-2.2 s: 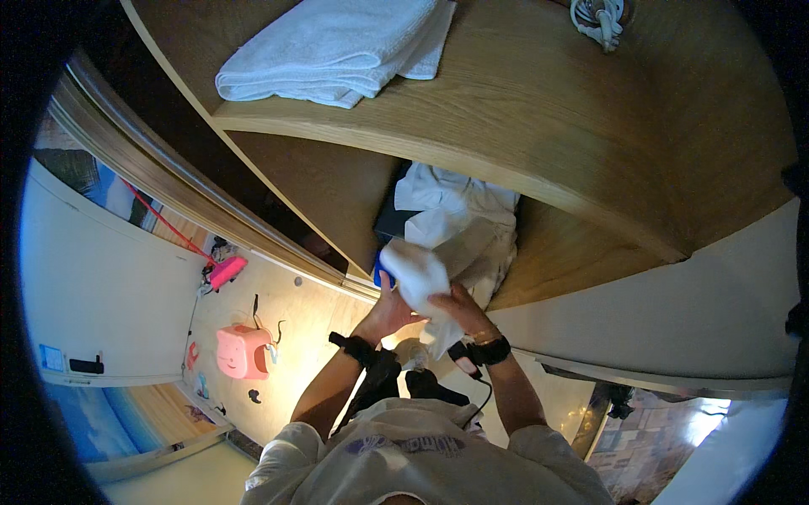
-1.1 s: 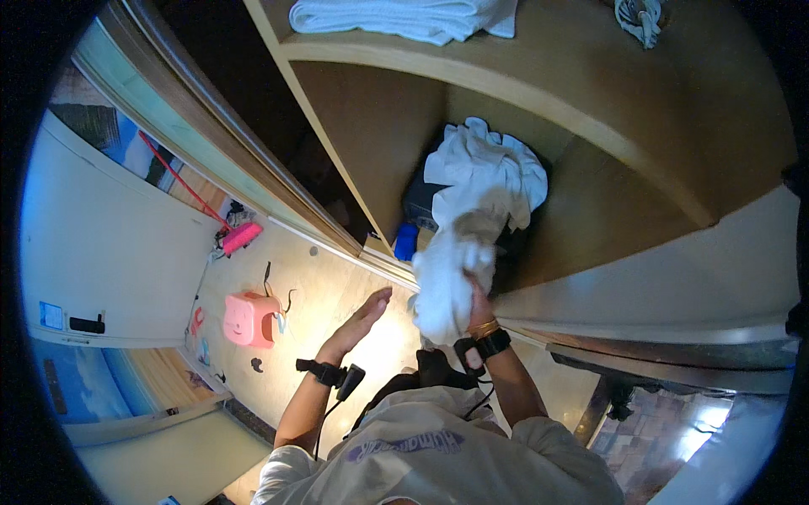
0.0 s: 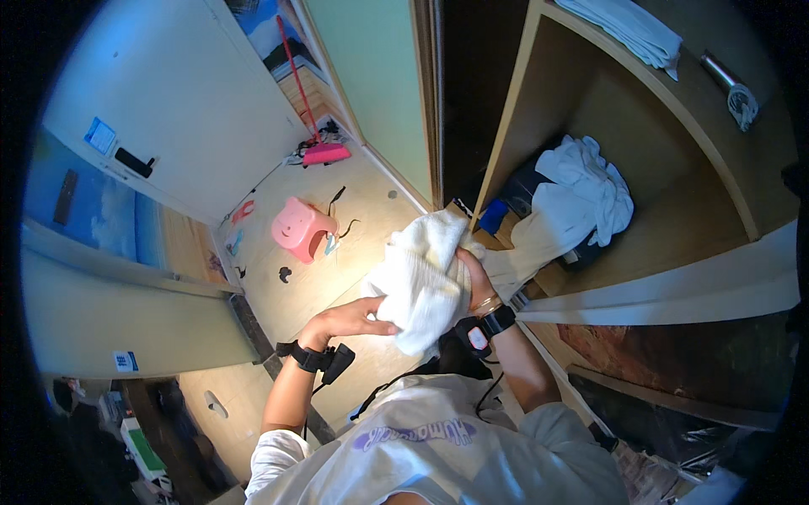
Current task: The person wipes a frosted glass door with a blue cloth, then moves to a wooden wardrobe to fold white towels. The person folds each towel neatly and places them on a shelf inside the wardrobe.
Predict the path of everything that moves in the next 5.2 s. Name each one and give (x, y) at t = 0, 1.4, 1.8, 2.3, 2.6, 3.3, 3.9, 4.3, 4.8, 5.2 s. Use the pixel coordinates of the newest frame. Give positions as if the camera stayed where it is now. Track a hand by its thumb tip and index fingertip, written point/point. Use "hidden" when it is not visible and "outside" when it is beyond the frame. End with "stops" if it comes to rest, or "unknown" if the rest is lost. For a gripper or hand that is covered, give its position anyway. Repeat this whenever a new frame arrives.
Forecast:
white towel: (421, 278) (435, 255) (419, 268) (409, 289) (388, 265) (375, 246) (425, 257) (417, 275) (394, 252) (388, 252)
left hand: (390, 325)/(394, 318) (396, 255)/(392, 235) (385, 243)/(388, 229) (383, 263)/(396, 247) (343, 232)/(353, 208) (326, 198)/(327, 182) (401, 257)/(396, 234) (409, 249)/(412, 239) (367, 214)/(370, 196) (355, 212)/(359, 201)
right hand: (458, 247)/(437, 245) (412, 280)/(416, 267) (402, 306)/(406, 286) (408, 282)/(409, 244) (417, 285)/(424, 279) (426, 282)/(430, 284) (432, 240)/(435, 247) (419, 259)/(427, 249) (443, 268)/(445, 274) (412, 282)/(422, 260)

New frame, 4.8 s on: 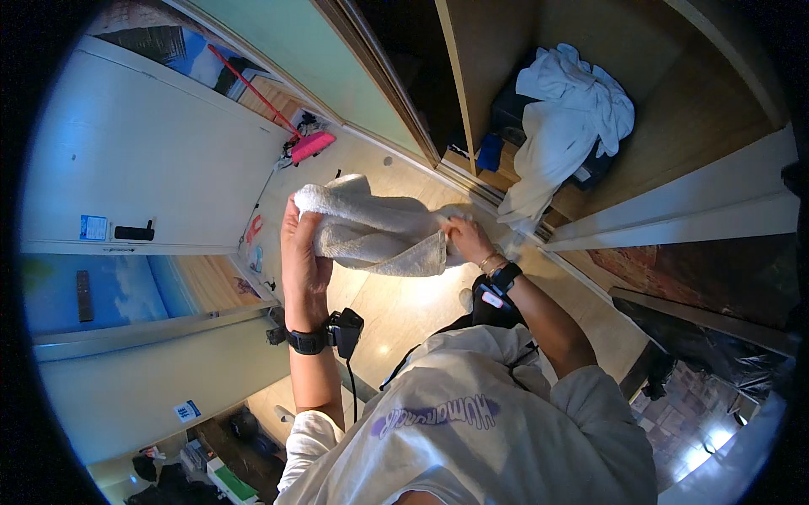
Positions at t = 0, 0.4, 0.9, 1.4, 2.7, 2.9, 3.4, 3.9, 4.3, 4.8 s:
white towel: (377, 230) (369, 233) (374, 223) (424, 245) (387, 220) (392, 228) (399, 246) (392, 227) (391, 228) (379, 231)
left hand: (320, 209)/(319, 189) (314, 209)/(315, 196) (338, 191)/(340, 182) (430, 254)/(408, 223) (324, 182)/(324, 174) (335, 189)/(341, 187) (364, 219)/(373, 214) (373, 227)/(383, 220) (374, 238)/(376, 222) (362, 234)/(364, 220)
right hand: (442, 226)/(447, 231) (407, 254)/(415, 226) (395, 255)/(404, 256) (414, 214)/(417, 226) (437, 264)/(457, 268) (403, 258)/(412, 269) (403, 223)/(397, 220) (415, 206)/(400, 209) (413, 213)/(396, 214) (399, 216)/(385, 228)

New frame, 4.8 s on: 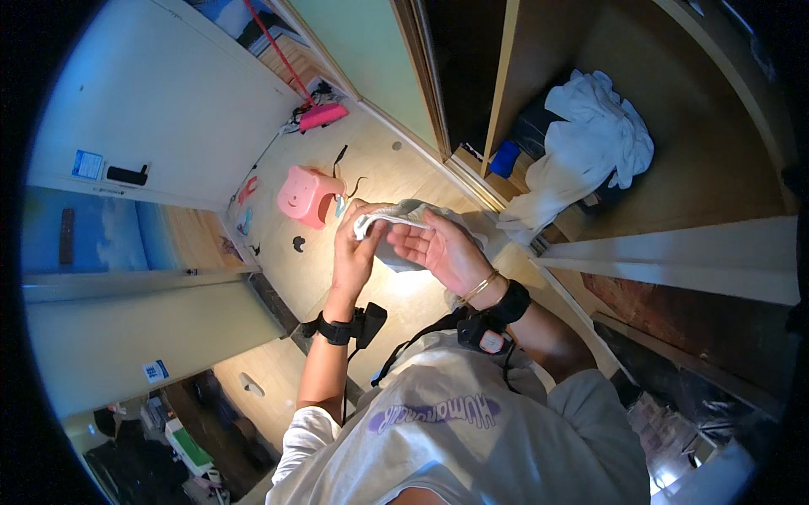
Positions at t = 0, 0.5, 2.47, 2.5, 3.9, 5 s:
white towel: (404, 223) (407, 227) (395, 253) (394, 254) (405, 254) (416, 252)
left hand: (386, 223)/(390, 210) (378, 218)/(383, 212) (322, 249)/(321, 237) (322, 250)/(321, 239) (339, 259)/(351, 268) (323, 276)/(323, 290)
right hand: (428, 212)/(411, 222) (424, 243)/(425, 233) (435, 245)/(441, 235) (433, 245)/(439, 235) (444, 271)/(451, 260) (456, 210)/(463, 211)

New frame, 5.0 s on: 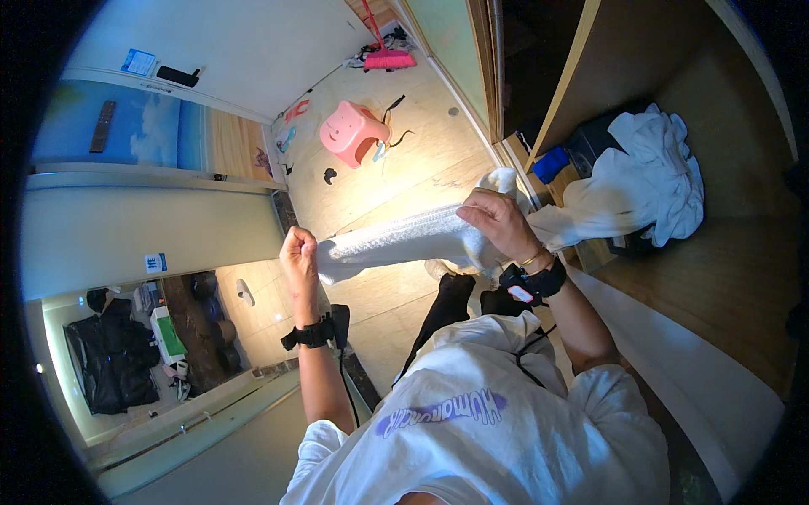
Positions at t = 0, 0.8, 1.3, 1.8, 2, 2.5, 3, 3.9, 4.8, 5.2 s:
white towel: (404, 240) (453, 213) (409, 232) (395, 229) (398, 222) (417, 219) (412, 225) (387, 272) (409, 277) (431, 268)
left hand: (312, 234)/(310, 245) (420, 248)/(422, 239) (351, 228)/(361, 238) (273, 224)/(291, 233) (252, 222)/(274, 224) (257, 214)/(275, 222) (272, 226)/(286, 235) (256, 275)/(297, 283) (301, 306)/(337, 308) (348, 318)/(362, 311)
right hand: (458, 214)/(466, 216) (414, 239)/(415, 236) (423, 262)/(430, 246) (484, 226)/(479, 215) (516, 209)/(506, 201) (541, 170)/(537, 166) (536, 144)/(531, 134) (446, 240)/(446, 255) (421, 261)/(428, 223) (400, 271)/(390, 232)

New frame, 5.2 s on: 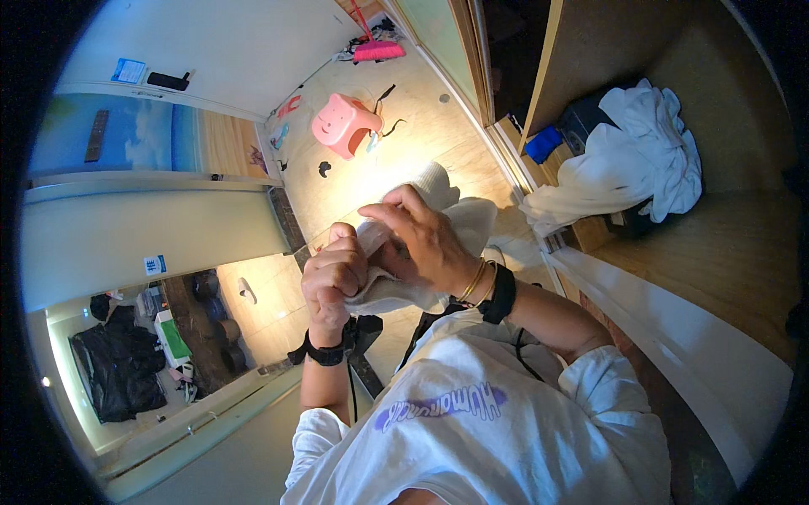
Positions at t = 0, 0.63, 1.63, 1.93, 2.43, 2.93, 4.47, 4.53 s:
white towel: (411, 246) (399, 253) (418, 234) (415, 226) (423, 241) (427, 246) (432, 241) (432, 241)
left hand: (320, 297)/(342, 293) (295, 285)/(327, 286) (323, 297)/(342, 297) (361, 274)/(338, 281) (421, 239)/(390, 207) (424, 219)/(422, 206) (402, 233)/(406, 216) (404, 232)/(405, 212)
right hand: (383, 252)/(369, 212) (448, 235)/(438, 225) (459, 159)/(457, 151) (465, 155)/(465, 146) (420, 211)/(418, 198) (432, 210)/(437, 189) (432, 205)/(435, 208) (435, 201)/(440, 205)

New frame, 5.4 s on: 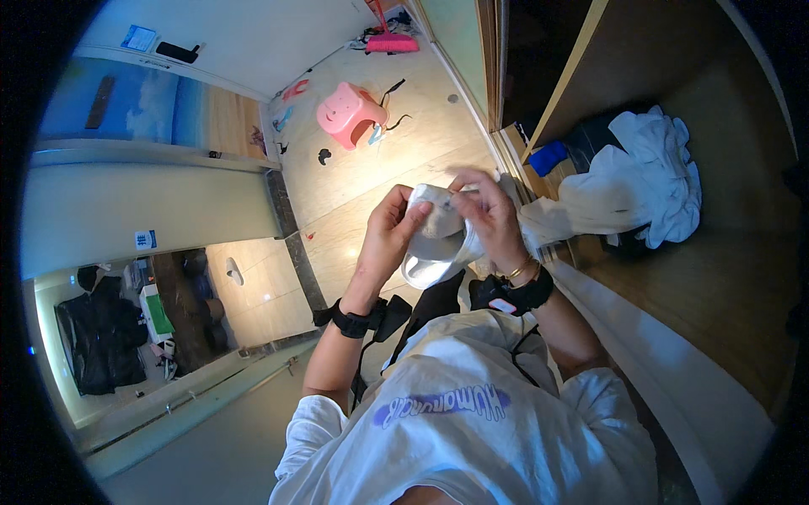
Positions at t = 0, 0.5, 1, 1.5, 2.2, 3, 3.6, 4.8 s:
white towel: (437, 237) (457, 233) (436, 253) (413, 226) (406, 220) (410, 231) (408, 238) (378, 219)
left hand: (427, 205)/(423, 204) (455, 219)/(449, 211) (435, 231)/(432, 221) (380, 226)/(378, 217) (367, 223)/(365, 214) (389, 246)/(387, 229) (382, 249)/(372, 227) (283, 251)/(275, 254)
right hand: (457, 193)/(459, 185) (482, 180)/(477, 177) (436, 202)/(447, 186) (430, 233)/(431, 211) (430, 236)/(435, 226) (437, 248)/(428, 214) (443, 235)/(442, 205) (498, 169)/(495, 147)

